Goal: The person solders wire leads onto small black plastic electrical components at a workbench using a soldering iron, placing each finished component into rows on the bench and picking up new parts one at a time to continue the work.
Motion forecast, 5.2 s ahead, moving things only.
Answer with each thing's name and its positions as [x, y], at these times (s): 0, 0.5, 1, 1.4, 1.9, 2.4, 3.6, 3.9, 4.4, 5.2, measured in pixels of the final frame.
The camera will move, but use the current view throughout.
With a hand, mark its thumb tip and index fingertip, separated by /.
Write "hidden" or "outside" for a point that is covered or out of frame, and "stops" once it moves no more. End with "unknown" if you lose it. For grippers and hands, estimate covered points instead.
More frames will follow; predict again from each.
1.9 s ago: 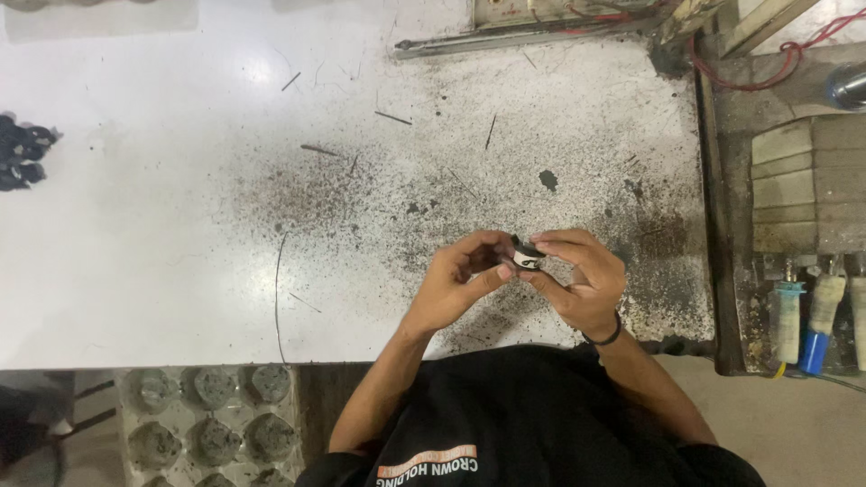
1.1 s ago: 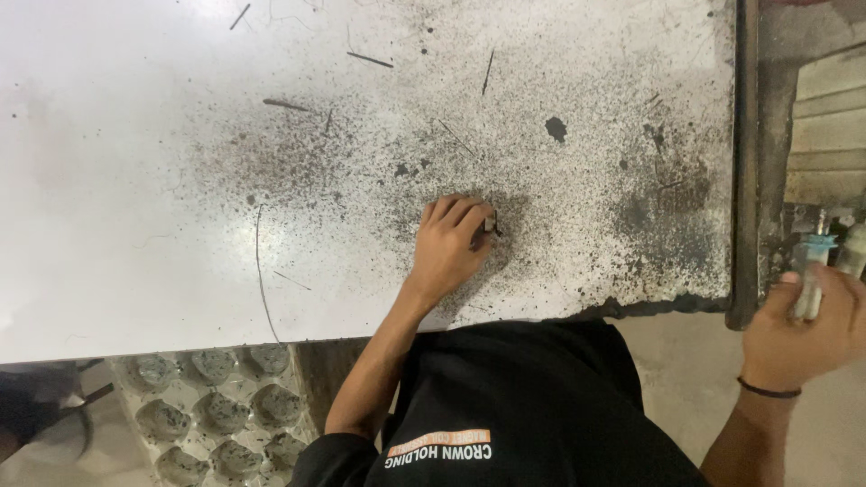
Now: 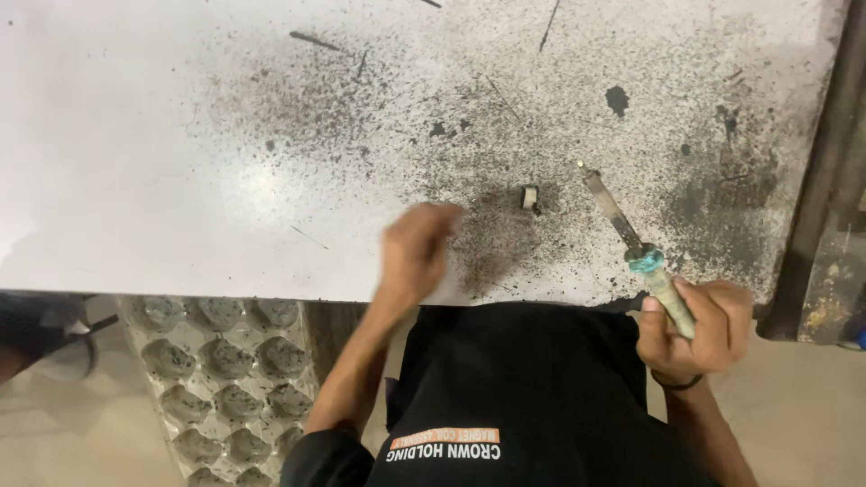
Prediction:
soldering iron with teal collar: [647, 261] [598, 225] [643, 254] [624, 307] [615, 291] [614, 286] [623, 268] stops
left hand: [433, 223]/[462, 213] [608, 269]/[623, 261] [574, 271]/[603, 259] [504, 226]/[528, 204] [511, 225]/[530, 209] [520, 225]/[534, 212] [510, 210]/[530, 193] [522, 217]/[530, 204] [525, 222]/[531, 204] [523, 209]/[531, 202]
right hand: [652, 297]/[679, 282] [620, 282]/[634, 278] [696, 311]/[669, 240] [628, 327]/[644, 297] [623, 312]/[636, 282] [620, 299]/[633, 275] [633, 282]/[633, 260] [623, 288]/[628, 262] [625, 282]/[624, 256] [634, 285]/[633, 258]

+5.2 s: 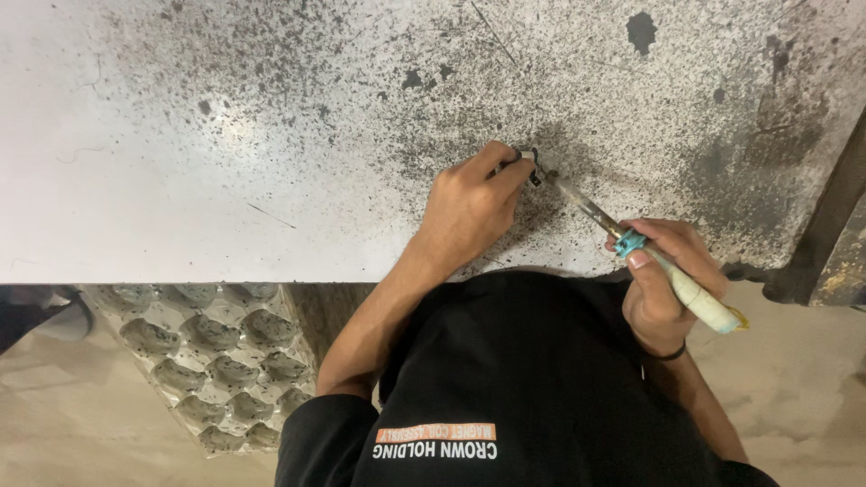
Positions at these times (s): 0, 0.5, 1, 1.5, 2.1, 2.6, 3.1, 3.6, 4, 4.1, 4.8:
small black coil with white tape: [528, 162] [527, 162] [527, 162] [513, 173] [293, 131] outside outside stops
soldering iron with teal collar: [629, 242] [636, 238] [671, 237] [681, 234] [691, 203] [717, 150] [710, 144] [699, 134] [706, 128] [716, 131] [717, 135]
length of thin solder wire: hidden hidden hidden hidden [341, 268] hidden hidden hidden [255, 244] [230, 254] hidden
left hand: [518, 171]/[527, 163] [512, 169]/[527, 164] [522, 171]/[531, 165] [504, 195]/[516, 151] [310, 133]/[285, 116] outside [7, 179]/outside [38, 182]/[14, 194] [206, 138]/[201, 121] [186, 125]/[177, 103] [215, 53]/[209, 19]
right hand: [641, 256]/[641, 225] [648, 252]/[648, 222] [680, 249]/[678, 220] [695, 248]/[691, 221] [706, 217]/[697, 192] [725, 162]/[719, 143] [717, 152]/[719, 129] [718, 119]/[712, 98] [717, 120]/[708, 100] [723, 114]/[716, 95] [725, 107]/[721, 87]

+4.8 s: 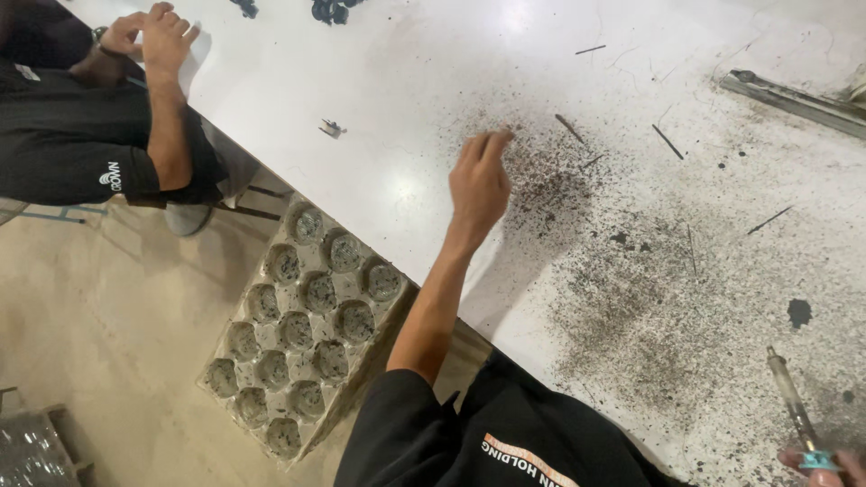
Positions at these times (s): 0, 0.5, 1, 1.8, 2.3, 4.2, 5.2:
length of thin solder wire: hidden hidden hidden hidden [490, 272] hidden [472, 244]
pile of black plastic components: [333, 9] [333, 9] [333, 9] [333, 9] hidden hidden [431, 58]
left hand: [496, 148]/[512, 133] [450, 168]/[439, 154] [437, 192]/[444, 179] [555, 318]/[579, 298] [438, 282]/[432, 279] unknown

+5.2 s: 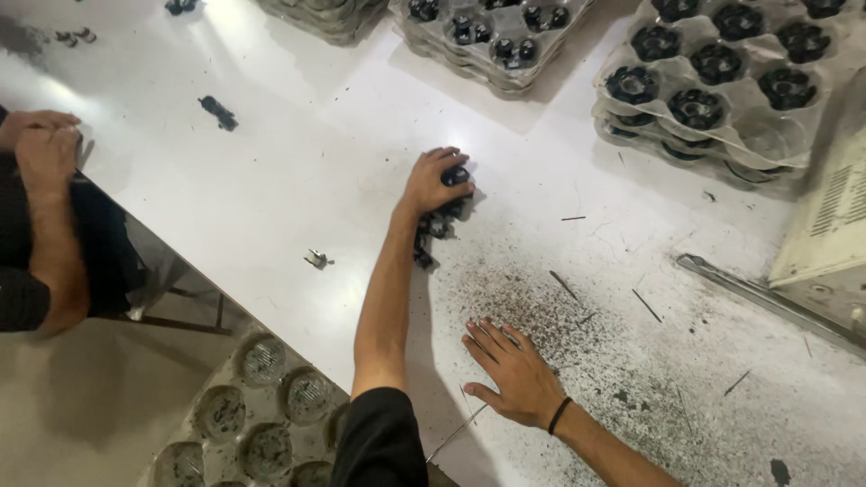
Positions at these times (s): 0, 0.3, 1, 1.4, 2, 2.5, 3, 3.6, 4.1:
pile of black plastic components: [441, 210] [546, 318] [835, 456] outside outside stops
small black plastic component: hidden hidden [829, 370] [829, 370] [728, 408] stops
small black plastic component: hidden hidden hidden hidden hidden [728, 480] [724, 442] stops
small black plastic component: hidden hidden hidden hidden hidden [770, 453] [748, 470] outside [693, 449]
left hand: [487, 186]/[478, 147] [579, 251]/[576, 226] [795, 370]/[796, 356] [798, 374]/[839, 338] [700, 393]/[725, 381] [696, 406]/[718, 401] [702, 422]/[730, 415] [685, 431]/[725, 423] [692, 434]/[721, 426]
right hand: [466, 386]/[468, 336] [480, 350]/[529, 288] [698, 415]/[767, 356] [771, 459]/[839, 420] [753, 420]/[792, 415] [684, 468]/[705, 459] [744, 455]/[763, 448] outside/[723, 477] [683, 454]/[689, 463]

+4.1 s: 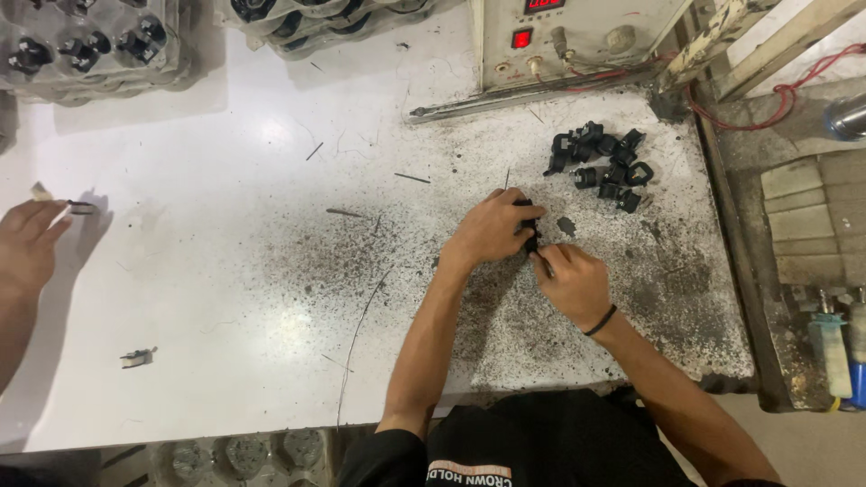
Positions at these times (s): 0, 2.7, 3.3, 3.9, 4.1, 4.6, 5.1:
soldering iron with teal collar: [828, 329] hidden [678, 364] [665, 351] [664, 346] [596, 333] [629, 354]
length of thin solder wire: [356, 334] [356, 334] [356, 334] [371, 392] [377, 391] [392, 391] [408, 391]
left hand: [529, 234]/[542, 212] [505, 343]/[506, 305] [460, 326]/[459, 315] [454, 334]/[457, 322] [456, 328]/[457, 323] [612, 366]/[622, 358] [582, 379]/[597, 362]

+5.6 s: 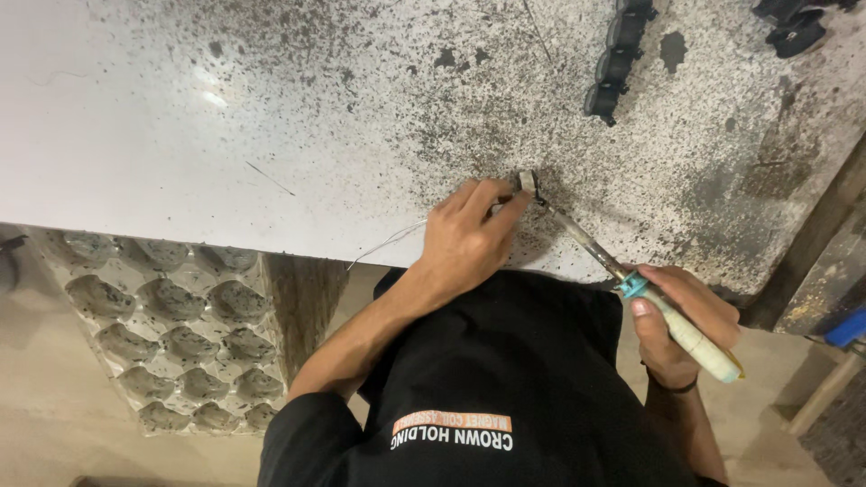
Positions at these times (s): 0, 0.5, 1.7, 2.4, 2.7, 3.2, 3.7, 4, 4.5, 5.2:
soldering iron with teal collar: [632, 284] [628, 282] [626, 248] [623, 251] [626, 248] [629, 256] [629, 253] [626, 257] [637, 255] [607, 273]
length of thin solder wire: [388, 241] [388, 240] [415, 258] [425, 254] [422, 254] [419, 254] [418, 260] [418, 259] [421, 255] [407, 251]
left hand: [506, 213]/[525, 195] [515, 211]/[530, 197] [514, 204]/[523, 184] [517, 205]/[524, 187] [516, 203]/[525, 184] [517, 199]/[524, 185] [515, 202]/[524, 184] [518, 203]/[525, 187] [516, 200]/[525, 185] [519, 196]/[524, 177]
right hand: [639, 300]/[648, 275] [630, 294]/[644, 265] [638, 259]/[641, 234] [634, 261]/[635, 236] [638, 259]/[636, 236] [638, 268]/[640, 242] [640, 265]/[644, 240] [639, 265]/[639, 240] [644, 266]/[646, 241] [609, 282]/[620, 259]

